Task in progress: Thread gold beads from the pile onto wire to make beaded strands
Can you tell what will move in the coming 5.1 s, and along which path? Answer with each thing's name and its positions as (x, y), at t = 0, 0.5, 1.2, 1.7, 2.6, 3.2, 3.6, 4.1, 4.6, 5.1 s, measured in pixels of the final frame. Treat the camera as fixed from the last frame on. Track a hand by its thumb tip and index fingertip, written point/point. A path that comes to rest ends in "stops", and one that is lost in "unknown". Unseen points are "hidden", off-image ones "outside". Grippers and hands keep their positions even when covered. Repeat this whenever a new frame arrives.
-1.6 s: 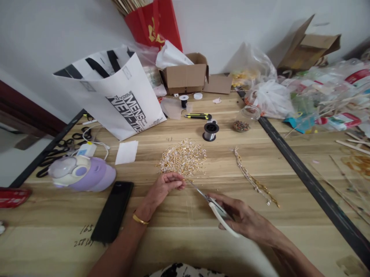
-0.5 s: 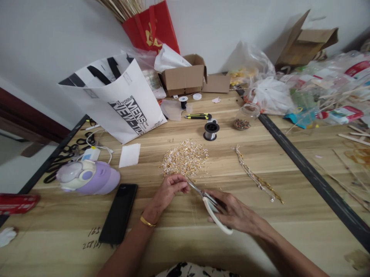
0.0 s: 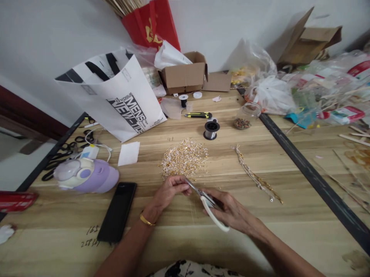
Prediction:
white-handled scissors: (207, 202) (209, 202) (207, 218) stops
thin wire with a few gold beads: (188, 181) (189, 182) (186, 182) (189, 183) (185, 185) (183, 186) (183, 185) (183, 186) (189, 184) (194, 187)
left hand: (190, 186)/(190, 188) (192, 189)/(191, 191) (186, 184)/(185, 181) (188, 186)/(190, 183) (180, 189)/(182, 192) (175, 194)/(177, 196) (174, 194)/(178, 196) (171, 194)/(176, 196) (177, 176)/(180, 175) (182, 169)/(184, 169)
right hand: (206, 210)/(197, 194) (209, 208)/(199, 200) (217, 226)/(199, 215) (190, 188)/(190, 184) (193, 189)/(195, 192) (191, 199)/(193, 199) (195, 200)/(194, 201) (198, 195)/(198, 198) (198, 194)/(201, 198) (199, 192)/(201, 196)

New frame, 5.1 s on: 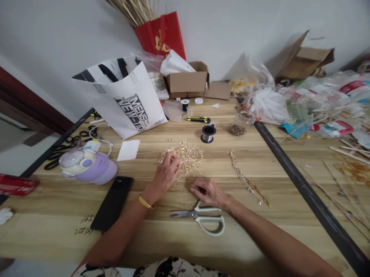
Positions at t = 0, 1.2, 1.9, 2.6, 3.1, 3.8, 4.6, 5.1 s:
thin wire with a few gold beads: (187, 184) (187, 184) (196, 179) (191, 178) (193, 176) (196, 175) (190, 174) (190, 175)
left hand: (177, 166)/(179, 167) (186, 167)/(192, 161) (196, 179)/(190, 192) (188, 175)/(183, 185) (180, 170)/(176, 178) (182, 179)/(181, 184) (188, 177)/(189, 182) (187, 175)/(189, 178)
right hand: (191, 189)/(193, 193) (191, 190)/(193, 192) (199, 183)/(194, 170) (198, 182)/(194, 183) (198, 179)/(197, 182) (213, 173)/(214, 176) (194, 179)/(191, 179) (194, 177)/(192, 180)

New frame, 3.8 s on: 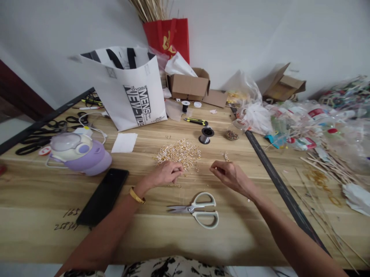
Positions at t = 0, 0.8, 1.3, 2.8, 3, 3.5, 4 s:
thin wire with a few gold beads: (197, 171) (189, 170) (189, 172) (185, 177) (186, 179) (187, 177) (189, 176)
left hand: (183, 174)/(182, 178) (188, 173)/(187, 178) (186, 172)/(187, 174) (181, 181)/(181, 181) (179, 183)/(180, 186) (182, 181)/(182, 183) (187, 177)/(186, 177)
right hand: (212, 170)/(212, 173) (193, 175)/(190, 175) (193, 174)/(191, 176) (193, 176)/(192, 178) stops

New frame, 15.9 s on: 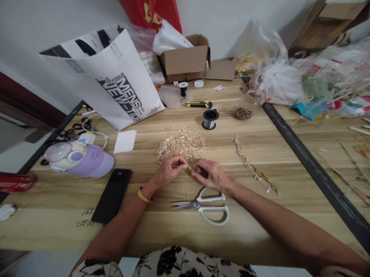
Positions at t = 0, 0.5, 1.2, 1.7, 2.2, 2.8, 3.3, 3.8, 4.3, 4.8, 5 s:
thin wire with a few gold beads: (190, 168) (190, 168) (192, 165) (195, 169) (194, 173) (188, 175) (187, 180) stops
left hand: (188, 165)/(186, 168) (189, 167)/(188, 169) (193, 171)/(196, 162) (192, 172)/(191, 175) (191, 178)/(191, 180) (186, 183)/(183, 188) (183, 189)/(179, 190) (184, 167)/(184, 171) (184, 165)/(186, 168) (181, 161)/(183, 163) (181, 161)/(182, 163)
right hand: (193, 174)/(193, 172) (195, 169)/(192, 170) (195, 170)/(194, 172) (198, 167)/(198, 169) (195, 171)/(196, 173) (194, 174)/(194, 176) stops

